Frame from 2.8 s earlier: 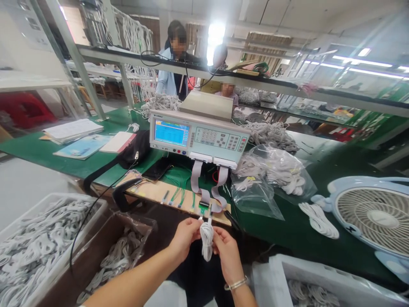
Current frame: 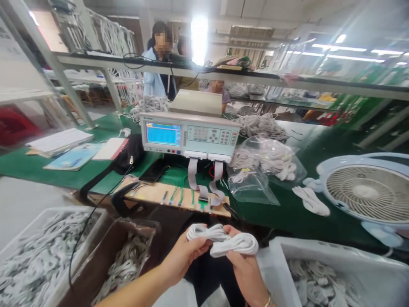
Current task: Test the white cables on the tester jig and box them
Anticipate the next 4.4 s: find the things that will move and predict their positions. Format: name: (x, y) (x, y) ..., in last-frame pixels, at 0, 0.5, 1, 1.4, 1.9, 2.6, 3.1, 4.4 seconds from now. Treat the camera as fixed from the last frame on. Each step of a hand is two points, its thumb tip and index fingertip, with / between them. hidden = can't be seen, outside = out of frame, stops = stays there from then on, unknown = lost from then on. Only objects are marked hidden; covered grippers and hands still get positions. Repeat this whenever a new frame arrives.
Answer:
coiled white cable: (206, 232) (201, 230) (200, 266) (201, 265) (210, 244) (213, 236) (211, 237) hidden
coiled white cable: (235, 246) (219, 278) (213, 255) (219, 250) (223, 255) (229, 262) (226, 261) (182, 260)
left hand: (204, 238)/(206, 227) (196, 232)/(197, 225) (201, 241)/(204, 235) (204, 235)/(206, 236) (200, 224)/(201, 221) (202, 216)/(199, 222) (202, 213)/(201, 220) (193, 232)/(197, 235)
right hand: (228, 248)/(231, 231) (216, 239)/(215, 236) (206, 246)/(202, 232) (210, 242)/(211, 235) (209, 219)/(208, 221) (211, 224)/(210, 225) (211, 225)/(210, 226) (192, 239)/(198, 248)

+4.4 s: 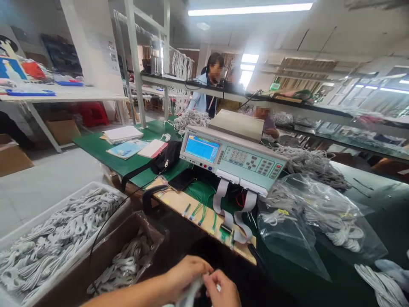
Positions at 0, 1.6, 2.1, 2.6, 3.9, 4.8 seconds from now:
coiled white cable: (190, 293) hidden hidden (217, 291) (222, 275) (222, 275)

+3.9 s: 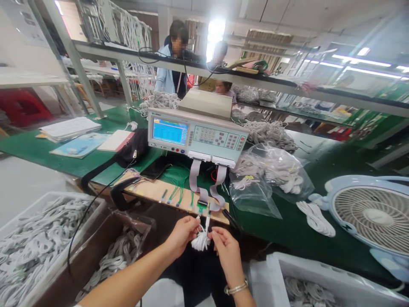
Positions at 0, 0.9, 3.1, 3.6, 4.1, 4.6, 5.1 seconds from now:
coiled white cable: hidden hidden hidden hidden (253, 279) (201, 257) (206, 246)
coiled white cable: hidden hidden hidden hidden (265, 297) (210, 283) (213, 272)
right hand: (212, 231)/(211, 229) (213, 231)/(212, 227) outside outside (279, 279)/(275, 276) (205, 241)/(203, 240) (209, 231)/(207, 227)

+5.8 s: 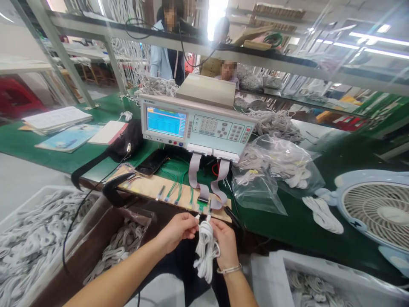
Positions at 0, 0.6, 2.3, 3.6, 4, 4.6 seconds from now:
coiled white cable: (205, 267) (212, 265) hidden (212, 246) (207, 252) (213, 250)
left hand: (199, 220)/(195, 224) (201, 218)/(200, 223) (200, 234)/(201, 245) (206, 241)/(204, 245) (208, 241)/(207, 232) (206, 241)/(200, 237)

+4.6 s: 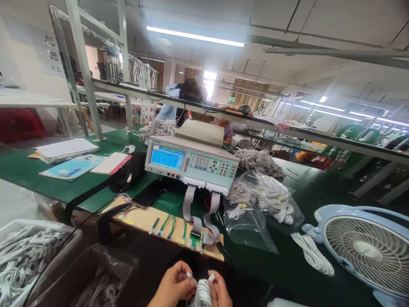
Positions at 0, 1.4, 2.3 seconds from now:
coiled white cable: (203, 293) (198, 284) (195, 283)
left hand: (195, 279)/(189, 277) (193, 267)/(186, 270) (191, 256)/(186, 265)
right hand: (210, 280)/(207, 272) (203, 270)/(202, 265) (199, 260)/(196, 254)

